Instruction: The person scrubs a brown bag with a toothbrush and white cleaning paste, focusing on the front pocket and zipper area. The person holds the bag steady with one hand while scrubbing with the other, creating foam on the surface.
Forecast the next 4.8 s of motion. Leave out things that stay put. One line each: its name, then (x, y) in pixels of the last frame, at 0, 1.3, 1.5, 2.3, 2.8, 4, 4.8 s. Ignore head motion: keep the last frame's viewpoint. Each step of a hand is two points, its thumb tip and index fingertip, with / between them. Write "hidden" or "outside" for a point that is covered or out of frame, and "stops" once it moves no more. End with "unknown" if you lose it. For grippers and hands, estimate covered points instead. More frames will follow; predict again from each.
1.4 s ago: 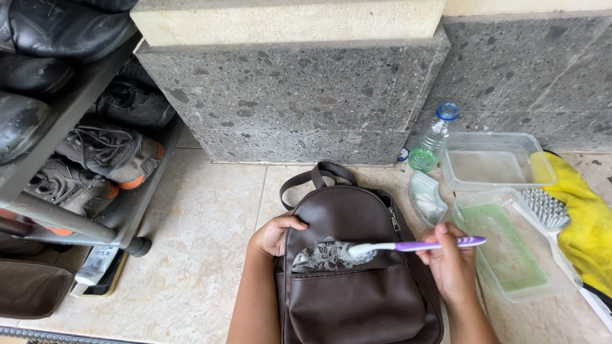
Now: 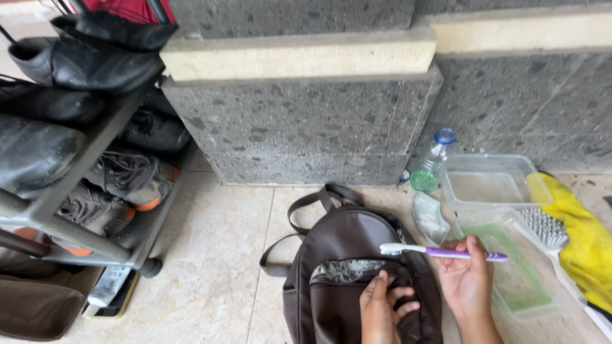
purple and white toothbrush: (444, 252) (424, 256) (428, 255) (429, 255) (432, 252) (425, 264) (447, 258)
left hand: (382, 271)/(388, 277) (373, 284)/(384, 284) (372, 284)/(384, 283) (364, 286)/(369, 274) (363, 283)/(368, 268) (373, 294)/(372, 284) (370, 293)/(375, 279)
right hand: (470, 237)/(463, 252) (441, 234)/(435, 251) (445, 234)/(438, 248) (445, 234)/(439, 248) (450, 232)/(445, 244) (433, 246)/(426, 267) (457, 242)/(458, 255)

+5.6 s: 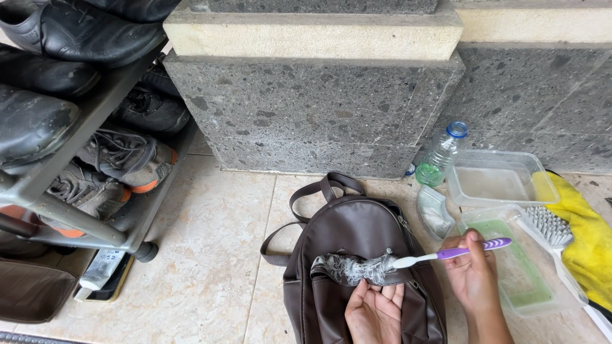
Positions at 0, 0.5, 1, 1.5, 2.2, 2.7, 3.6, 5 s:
purple and white toothbrush: (451, 253) (455, 254) (456, 254) (456, 255) (445, 251) (450, 255) (447, 255) (439, 254)
left hand: (365, 281)/(372, 268) (366, 276)/(373, 267) (364, 274)/(383, 259) (360, 275)/(379, 262) (364, 277)/(373, 270) (362, 277)/(369, 272) (362, 276)/(363, 282) (365, 273)/(379, 262)
right hand: (471, 235)/(466, 248) (477, 237)/(468, 249) (476, 242)/(468, 250) (479, 237)/(469, 249) (460, 233)/(455, 245) (461, 231)/(460, 248) (459, 230)/(456, 245) (459, 240)/(449, 250)

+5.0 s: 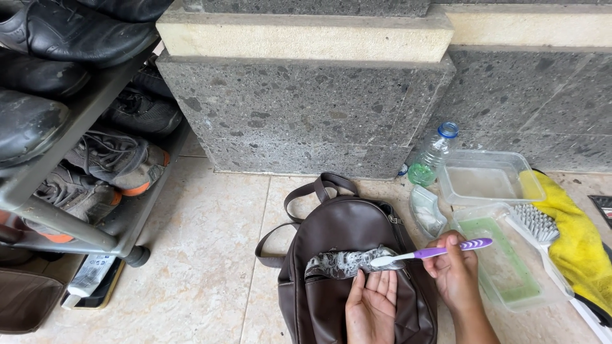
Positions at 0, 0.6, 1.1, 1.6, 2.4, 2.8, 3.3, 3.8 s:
purple and white toothbrush: (431, 252) (438, 255) (422, 261) (435, 260) (444, 255) (413, 256) (413, 247) (425, 240)
left hand: (359, 272)/(373, 261) (366, 274)/(371, 275) (350, 286)/(372, 265) (347, 286)/(376, 261) (342, 283)/(368, 271) (343, 281)/(371, 259) (343, 279)/(363, 255) (340, 284)/(346, 265)
right hand: (451, 237)/(441, 248) (450, 239)/(447, 254) (435, 247)/(431, 263) (449, 249)/(444, 259) (459, 242)/(455, 252) (425, 244)/(418, 256) (423, 240)/(419, 243) (456, 235)/(447, 240)

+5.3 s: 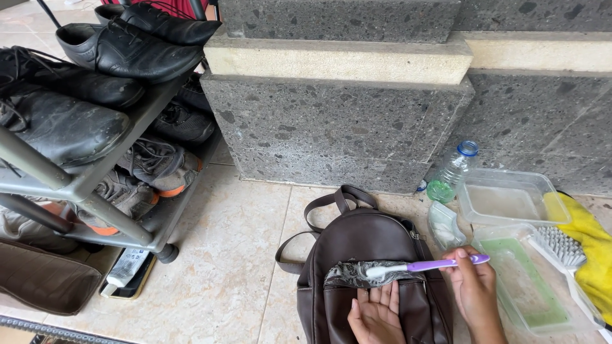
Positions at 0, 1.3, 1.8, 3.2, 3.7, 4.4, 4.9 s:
purple and white toothbrush: (427, 265) (424, 272) (420, 271) (417, 270) (422, 259) (398, 266) (393, 271)
brown leather backpack: (374, 282) (371, 285) (371, 284) (377, 283) (371, 287) (365, 285) (362, 286)
left hand: (354, 301)/(366, 274) (346, 307)/(369, 278) (347, 307)/(369, 276) (343, 302)/(373, 273) (339, 311)/(347, 286) (335, 279)/(341, 274) (333, 283)/(341, 283)
right hand: (460, 252)/(450, 259) (453, 256)/(446, 267) (451, 259)/(442, 267) (449, 261)/(440, 267) (458, 259)/(452, 257) (431, 264)/(424, 260) (426, 262)/(416, 261)

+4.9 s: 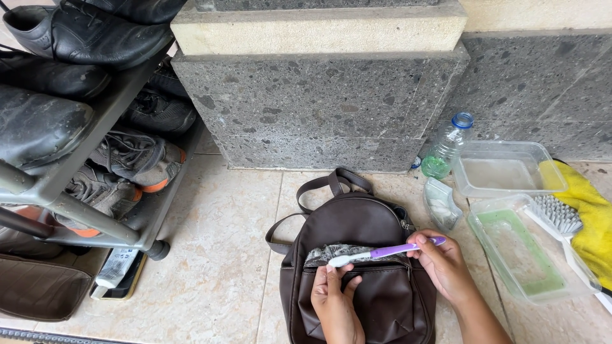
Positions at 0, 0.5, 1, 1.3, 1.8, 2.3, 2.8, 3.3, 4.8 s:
purple and white toothbrush: (387, 251) (387, 246) (406, 248) (415, 252) (417, 254) (419, 251) (422, 249) (430, 249) (424, 246)
left hand: (329, 267)/(336, 266) (326, 268)/(336, 272) (332, 272)/(327, 253) (330, 273)/(321, 246) (326, 276)/(321, 247) (325, 275)/(317, 248) (323, 274)/(315, 246) (321, 275)/(313, 247) (383, 273)/(386, 282)
right hand: (420, 240)/(410, 240) (422, 237)/(414, 237) (436, 239)/(432, 237) (448, 245)/(441, 244) (452, 245)/(444, 250) (454, 244)/(446, 249) (455, 243)/(449, 247) (464, 237)/(456, 243) (460, 235)/(452, 239)

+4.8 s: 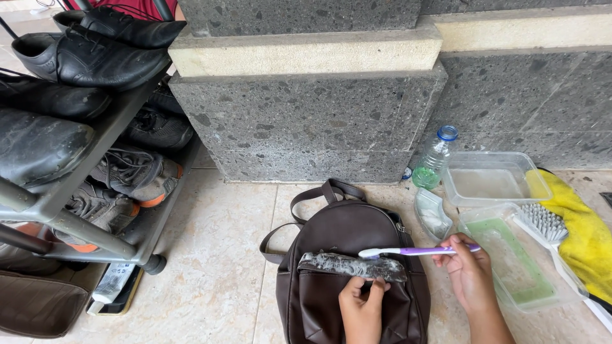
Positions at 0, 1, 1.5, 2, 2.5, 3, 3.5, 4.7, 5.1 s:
purple and white toothbrush: (419, 251) (437, 256) (430, 261) (435, 260) (434, 264) (443, 268) (441, 251) (432, 246) (429, 242)
left hand: (380, 278)/(383, 287) (374, 294)/(378, 297) (361, 296)/(364, 285) (364, 295)/(365, 281) (362, 293)/(365, 278) (361, 289)/(364, 277) (337, 278)/(345, 275) (328, 269)/(333, 276) (351, 281)/(355, 275)
right hand: (453, 240)/(445, 244) (472, 241)/(464, 248) (463, 243)/(455, 252) (467, 240)/(462, 251) (465, 241)/(459, 254) (472, 239)/(469, 255) (476, 235)/(466, 245) (469, 235)/(459, 244) (465, 237)/(459, 242)

